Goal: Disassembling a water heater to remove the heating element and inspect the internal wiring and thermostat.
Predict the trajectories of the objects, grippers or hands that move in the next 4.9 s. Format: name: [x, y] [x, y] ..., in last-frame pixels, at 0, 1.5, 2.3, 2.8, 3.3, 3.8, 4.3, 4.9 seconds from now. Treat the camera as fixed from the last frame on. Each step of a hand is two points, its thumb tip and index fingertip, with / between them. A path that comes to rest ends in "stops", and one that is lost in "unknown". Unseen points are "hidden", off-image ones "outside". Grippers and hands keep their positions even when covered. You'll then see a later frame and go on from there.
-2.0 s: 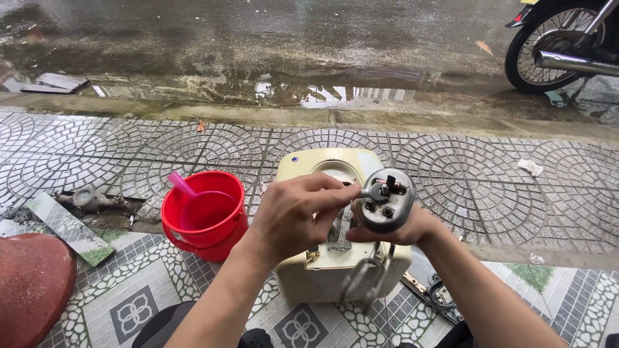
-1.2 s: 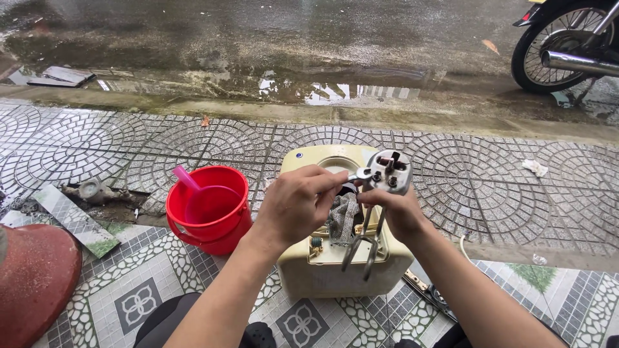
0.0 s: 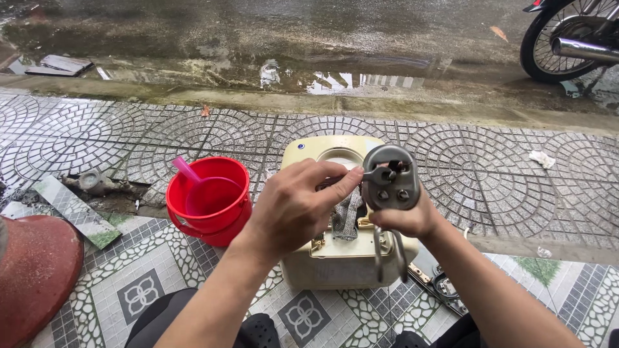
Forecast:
small steel wrench: [369, 176] [358, 171] [358, 178] [355, 182] [353, 181] [345, 168] [349, 165] [361, 172]
left hand: [331, 184]/[362, 171] [326, 185]/[355, 169] [330, 188]/[365, 178] [327, 196]/[364, 184] [330, 193]/[364, 183] [321, 177]/[341, 168] [327, 177]/[343, 166] [330, 181]/[361, 168]
right hand: [365, 220]/[368, 190] [369, 213]/[369, 191] [365, 231]/[368, 201] [364, 234]/[363, 203] [363, 232]/[363, 201] [363, 191]/[373, 195] [362, 194]/[371, 196] [365, 211]/[374, 209]

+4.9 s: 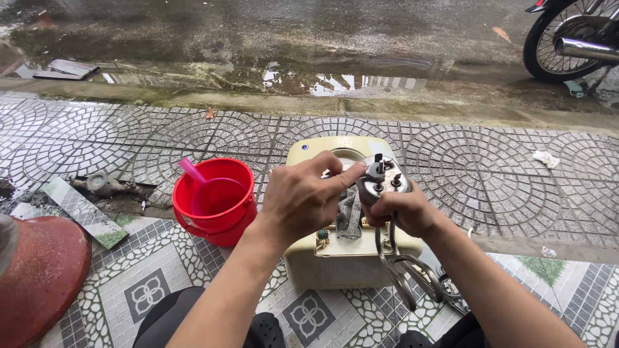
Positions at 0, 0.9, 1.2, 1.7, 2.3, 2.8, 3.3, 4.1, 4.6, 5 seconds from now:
metal heating element: [386, 193] [375, 199] [377, 197] [382, 199] [385, 195] [384, 208] [376, 209] [380, 194] [372, 202] [364, 227]
small steel wrench: [366, 172] [355, 177] [356, 175] [343, 173] [374, 176] [368, 185] [357, 185] [350, 176] [350, 185] [341, 204]
left hand: [335, 181]/[365, 168] [333, 179]/[353, 174] [333, 179]/[354, 171] [326, 174]/[340, 170] [346, 190]/[369, 174] [344, 187]/[364, 182] [339, 186]/[353, 184] [339, 178]/[346, 170] [341, 186]/[343, 186] [335, 200]/[334, 204]
right hand: [369, 210]/[378, 208] [352, 214]/[363, 213] [365, 217]/[370, 210] [360, 218]/[362, 199] [358, 205]/[364, 199] [362, 232]/[361, 211] [369, 230]/[364, 217] [353, 202]/[363, 209] [356, 221]/[361, 221] [355, 253]/[348, 234]

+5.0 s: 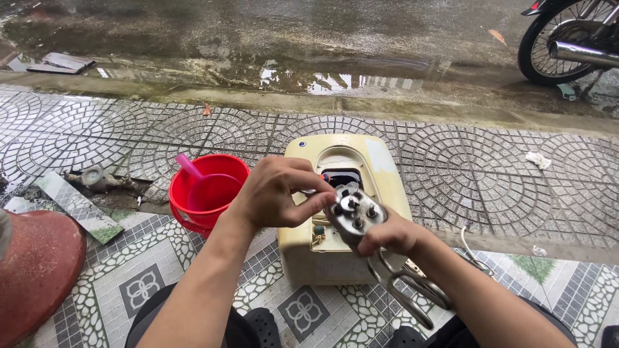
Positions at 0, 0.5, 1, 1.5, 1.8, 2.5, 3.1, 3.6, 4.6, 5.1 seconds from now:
metal heating element: [360, 222] [370, 191] [374, 200] [388, 178] [375, 188] [375, 201] [369, 203] [372, 195] [390, 173] [398, 164]
small steel wrench: [338, 199] [347, 179] [347, 187] [346, 162] [358, 173] [358, 180] [349, 184] [350, 178] [351, 162] [363, 170]
left hand: [332, 195]/[331, 199] [337, 178]/[329, 186] [337, 184]/[334, 187] [337, 169]/[333, 170] [350, 175]/[349, 170] [348, 183]/[350, 176] [338, 183]/[340, 178] [341, 183]/[338, 179] [344, 175]/[354, 157] [350, 184]/[370, 162]
right hand: [351, 248]/[344, 229] [346, 199]/[363, 207] [365, 223]/[362, 207] [363, 185]/[377, 191] [350, 199]/[359, 199] [345, 215]/[347, 197] [339, 219]/[340, 200] [348, 205]/[356, 210] [379, 195]/[390, 194] [387, 167]/[393, 174]

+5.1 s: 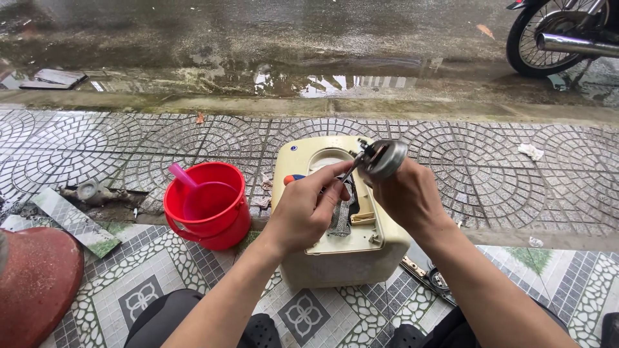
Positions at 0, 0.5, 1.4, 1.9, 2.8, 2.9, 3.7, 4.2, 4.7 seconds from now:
metal heating element: [383, 162] [367, 174] [391, 212] [369, 196] [381, 193] [380, 195] [357, 173] [449, 143] [495, 145]
small steel wrench: [348, 170] [344, 174] [361, 203] [344, 183] [348, 193] [348, 196] [323, 161] hidden hidden
silver mesh scouring cloth: [339, 218] [339, 218] [339, 218] [339, 218] [339, 218] [339, 218] [339, 218] [339, 218] [368, 188]
left hand: [336, 185]/[354, 162] [332, 194]/[347, 173] [355, 202]/[346, 209] [337, 189]/[334, 193] [337, 198]/[332, 197] [333, 199]/[330, 202] [337, 166]/[329, 158] [331, 195]/[330, 193] [346, 206]/[342, 205]
right hand: [373, 166]/[379, 173] [354, 187]/[361, 193] [368, 223]/[368, 197] [352, 203]/[356, 200] [356, 181]/[364, 186] [354, 183]/[365, 186] [357, 182]/[358, 163] [425, 137]/[438, 121] [464, 146]/[466, 148]

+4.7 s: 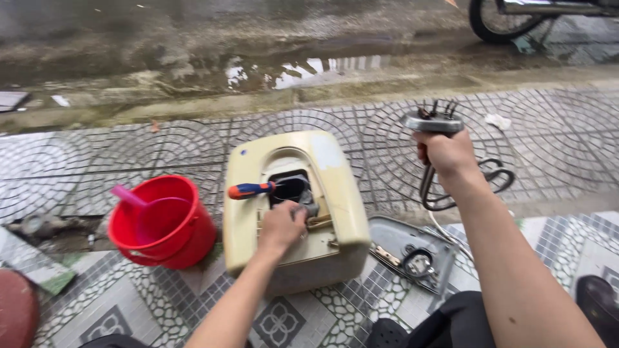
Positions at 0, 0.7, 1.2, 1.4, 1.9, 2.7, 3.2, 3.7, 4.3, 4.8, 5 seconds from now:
metal heating element: [438, 135] [432, 135] [393, 147] [319, 134] [287, 189] [173, 200] [183, 258] stops
small steel wrench: hidden [391, 176] [361, 156] [291, 150] [226, 138] [204, 260] [74, 241] [168, 205] [314, 175] [389, 156] [365, 184]
silver mesh scouring cloth: [306, 201] [389, 161] [346, 144] [265, 122] [196, 122] [191, 272] [97, 259] [179, 263] [191, 258] [198, 255] [186, 247]
left hand: [304, 212]/[302, 210] [398, 185]/[390, 179] [352, 157]/[352, 156] [273, 129]/[280, 136] [228, 141]/[225, 132] [203, 284]/[194, 265] [105, 239]/[88, 256] [180, 217]/[171, 226] [302, 190]/[320, 156] [198, 261]/[189, 256] [181, 244]/[181, 252]
right hand: [414, 136]/[416, 138] [400, 112]/[415, 130] [384, 111]/[386, 127] [373, 173]/[383, 152] [314, 211]/[305, 202] [179, 221]/[187, 213] [155, 260]/[168, 239] [279, 161]/[275, 149] [310, 145]/[301, 150] [376, 149]/[381, 159] [339, 205]/[360, 189]

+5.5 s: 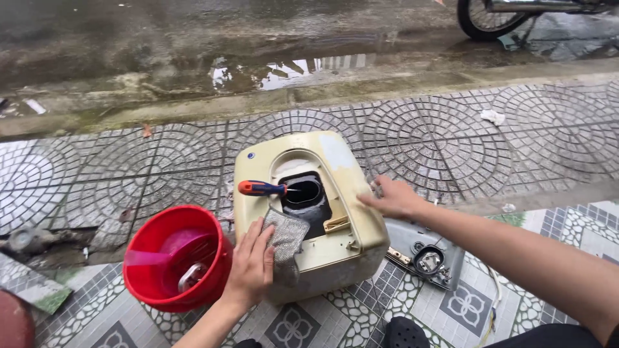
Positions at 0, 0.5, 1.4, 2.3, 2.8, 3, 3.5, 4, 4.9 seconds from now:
small steel wrench: [375, 188] [441, 231] [437, 211] [346, 170] [369, 164] [363, 168] [366, 170] [325, 182] [368, 170]
silver mesh scouring cloth: [285, 242] [281, 238] [292, 234] [282, 238] [282, 238] [262, 221] [261, 217] [289, 193] [259, 204]
black rubber gasket ring: [428, 260] [428, 260] [428, 186] [274, 185] [290, 227] [305, 231] [295, 240] stops
thermostat with wires: [429, 262] [429, 262] [425, 188] [289, 180] [322, 165] [320, 173] [336, 187] [315, 223] [343, 193]
left hand: [271, 247]/[272, 228] [265, 246]/[269, 223] [289, 220]/[283, 214] [275, 164]/[298, 183] [286, 210]/[291, 205] [319, 242]/[304, 200] [277, 221]/[261, 220] [309, 198]/[306, 188] [282, 182]/[277, 202]
right hand: [356, 199]/[369, 188] [447, 252]/[450, 243] [418, 195]/[430, 210] [314, 162]/[309, 169] [336, 158]/[340, 156] [333, 159]/[340, 169] [329, 170]/[337, 178] [304, 218]/[314, 211] [335, 199]/[340, 183]

